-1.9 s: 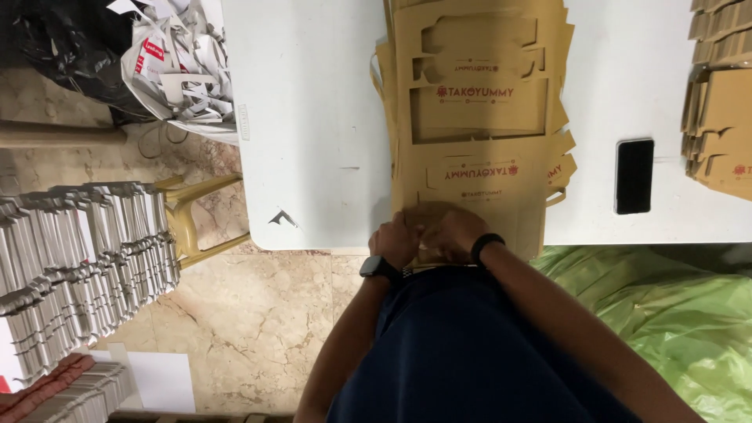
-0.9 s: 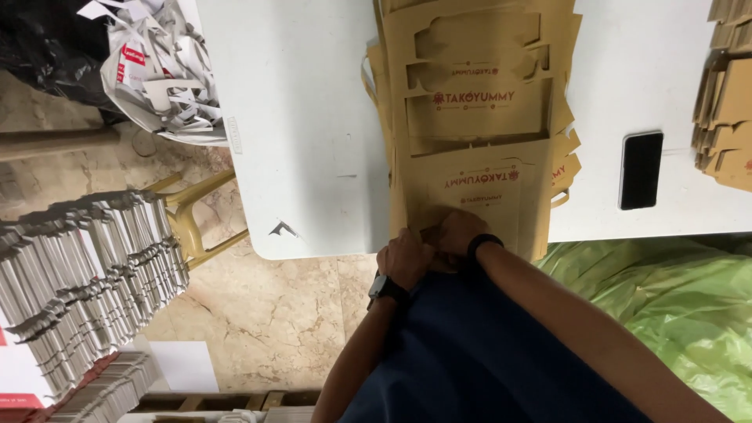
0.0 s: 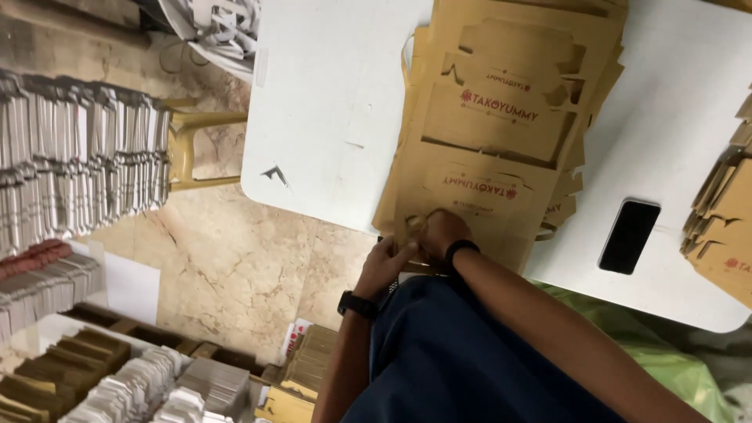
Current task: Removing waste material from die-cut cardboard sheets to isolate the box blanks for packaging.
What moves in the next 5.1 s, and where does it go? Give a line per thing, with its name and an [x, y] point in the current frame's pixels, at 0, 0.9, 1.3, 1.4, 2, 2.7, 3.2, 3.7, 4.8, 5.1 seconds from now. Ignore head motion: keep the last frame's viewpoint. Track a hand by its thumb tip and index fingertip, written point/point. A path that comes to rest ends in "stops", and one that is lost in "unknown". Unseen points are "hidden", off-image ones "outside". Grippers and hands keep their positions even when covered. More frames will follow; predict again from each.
brown die-cut cardboard sheets: [488, 143] [479, 162] [487, 156] [484, 160] [489, 159] [472, 157] [468, 148] [472, 145] [475, 151] [481, 150]
left hand: [424, 244]/[412, 244] [395, 254]/[413, 258] [398, 260]/[417, 270] [395, 255]/[413, 265] [410, 248]/[390, 251] [389, 250]/[371, 255] [402, 245]/[389, 209] [482, 276]/[528, 226] [401, 173]/[391, 153] [399, 175]/[393, 155]
right hand: [420, 238]/[420, 242] [433, 271]/[456, 281] [442, 259]/[462, 269] [441, 260]/[460, 270] [525, 245]/[525, 261] [497, 279]/[498, 285] [494, 274]/[475, 276] [492, 272]/[472, 278] [493, 282]/[474, 295] [493, 279]/[476, 293]

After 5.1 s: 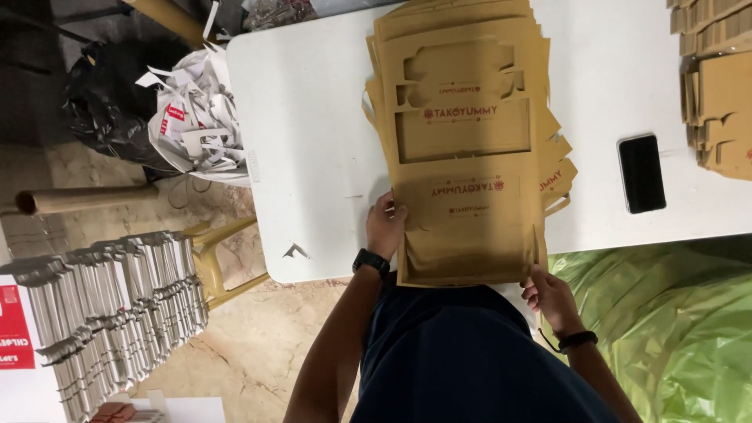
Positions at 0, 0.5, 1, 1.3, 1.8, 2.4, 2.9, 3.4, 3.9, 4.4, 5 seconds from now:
left hand: [403, 206]/[391, 193] [407, 204]/[389, 191] [412, 202]/[393, 189] [403, 199]/[386, 190] [415, 193]/[402, 197] [414, 191]/[404, 201] [422, 165]/[406, 190] [436, 208]/[430, 206] [412, 212]/[396, 207] [409, 214]/[397, 215] [409, 212]/[399, 213]
right hand: [534, 265]/[525, 287] [503, 193]/[516, 169] [429, 173]/[445, 160] [429, 166]/[438, 158] [442, 175]/[449, 165] [418, 192]/[439, 209] [424, 189]/[443, 204] [446, 213]/[451, 211] [426, 186]/[441, 204] [412, 214]/[433, 227] [418, 205]/[434, 217]

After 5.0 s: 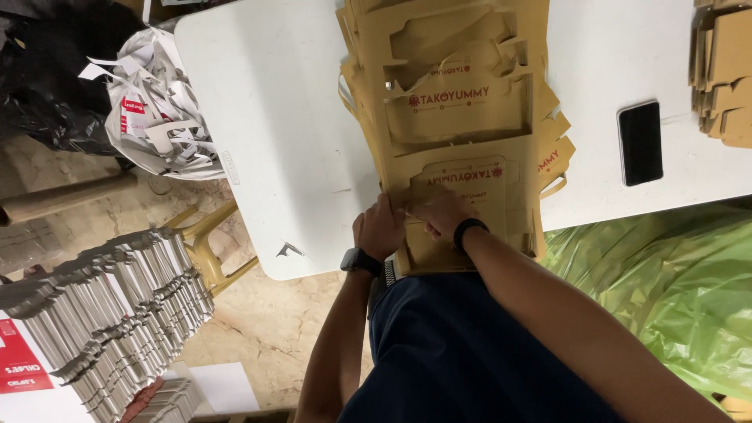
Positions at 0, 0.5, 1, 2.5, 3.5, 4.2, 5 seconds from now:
left hand: [401, 209]/[391, 209] [407, 225]/[393, 226] [411, 232]/[402, 241] [416, 219]/[404, 217] [427, 210]/[409, 195] [462, 210]/[442, 205] [411, 219]/[394, 198]
right hand: [410, 211]/[428, 224] [411, 205]/[428, 221] [406, 206]/[428, 224] [430, 241]/[441, 247] [424, 196]/[428, 216] [415, 192]/[423, 181] [511, 214]/[532, 194]

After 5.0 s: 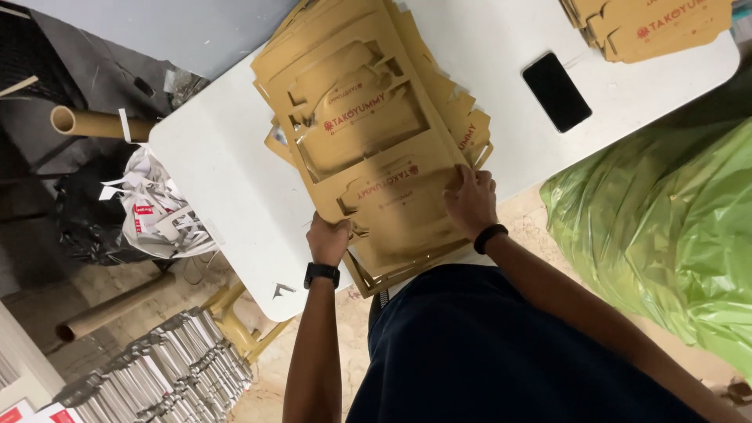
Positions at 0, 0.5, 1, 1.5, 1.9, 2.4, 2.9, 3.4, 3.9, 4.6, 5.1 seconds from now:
brown die-cut cardboard sheets: [367, 155] [369, 161] [367, 161] [368, 168] [370, 165] [376, 161] [370, 158] [372, 161] [362, 159] [352, 175] [353, 150]
left hand: [347, 223]/[334, 211] [340, 232]/[335, 221] [339, 232]/[336, 220] [340, 235]/[328, 220] [411, 177]/[343, 169] [418, 174]/[344, 168] [418, 174]/[345, 169] [397, 177]/[356, 193] [415, 179]/[355, 191] [410, 174]/[404, 179] [422, 173]/[409, 174]
right hand: [446, 193]/[462, 170] [442, 201]/[454, 193] [419, 188]/[436, 180] [427, 175]/[438, 174] [416, 167]/[437, 175] [423, 167]/[450, 170] [436, 162]/[459, 167] [363, 187]/[362, 167] [352, 190]/[354, 173] [350, 209]/[374, 196] [366, 213]/[397, 196]

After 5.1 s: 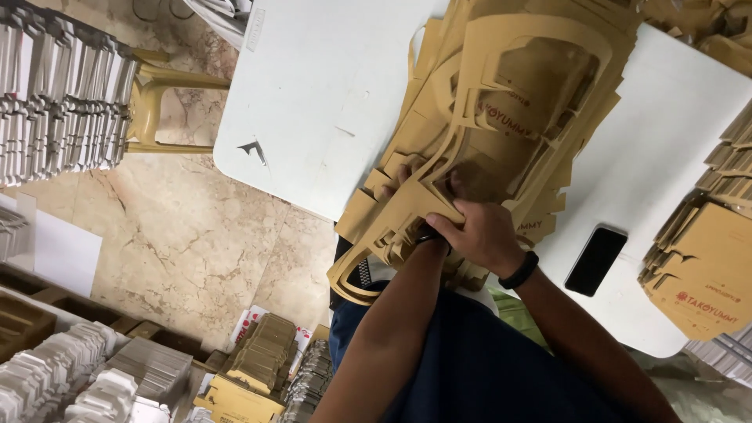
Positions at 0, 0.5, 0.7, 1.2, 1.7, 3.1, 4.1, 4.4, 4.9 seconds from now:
brown die-cut cardboard sheets: [488, 159] [536, 145] [514, 150] [450, 161] [458, 156] [455, 159] [452, 158] [450, 155] [446, 151]
left hand: [458, 202]/[447, 188] [461, 191]/[435, 162] [448, 187]/[421, 162] [435, 174]/[426, 159] [446, 182]/[429, 168] [453, 193]/[422, 161] [478, 225]/[448, 216] [470, 226]/[445, 224] [441, 207]/[437, 179]
right hand: [430, 211]/[469, 232] [421, 211]/[456, 224] [413, 159]/[438, 169] [474, 240]/[478, 241] [466, 228]/[478, 236] [459, 246]/[470, 236] [454, 242]/[465, 250] [446, 240]/[456, 253] [448, 246]/[449, 254]

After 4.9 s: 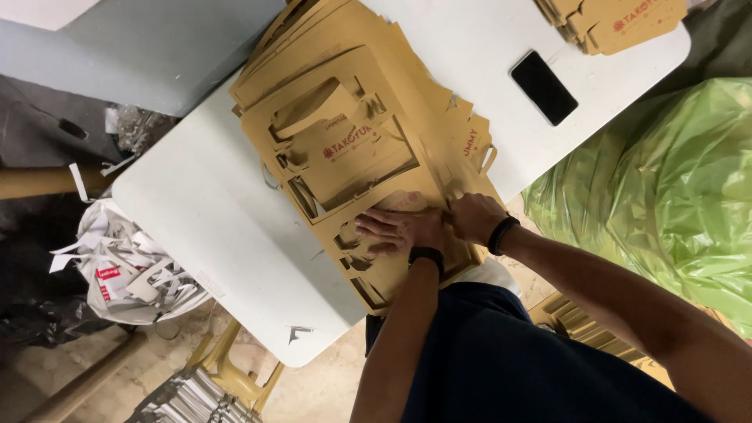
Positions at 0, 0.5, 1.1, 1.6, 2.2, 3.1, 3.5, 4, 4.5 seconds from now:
left hand: [415, 211]/[388, 208] [422, 208]/[361, 209] [433, 192]/[361, 215] [424, 195]/[364, 210] [420, 198]/[364, 211] [397, 225]/[374, 215] [361, 227]/[324, 204] [354, 234]/[323, 224] [345, 243]/[315, 228]
right hand: [451, 224]/[461, 224] [441, 222]/[455, 221] [452, 199]/[452, 214] [429, 201]/[445, 183] [441, 185]/[445, 210] [439, 176]/[448, 197] [438, 183]/[435, 197] [453, 171]/[462, 187] [522, 95]/[522, 66]

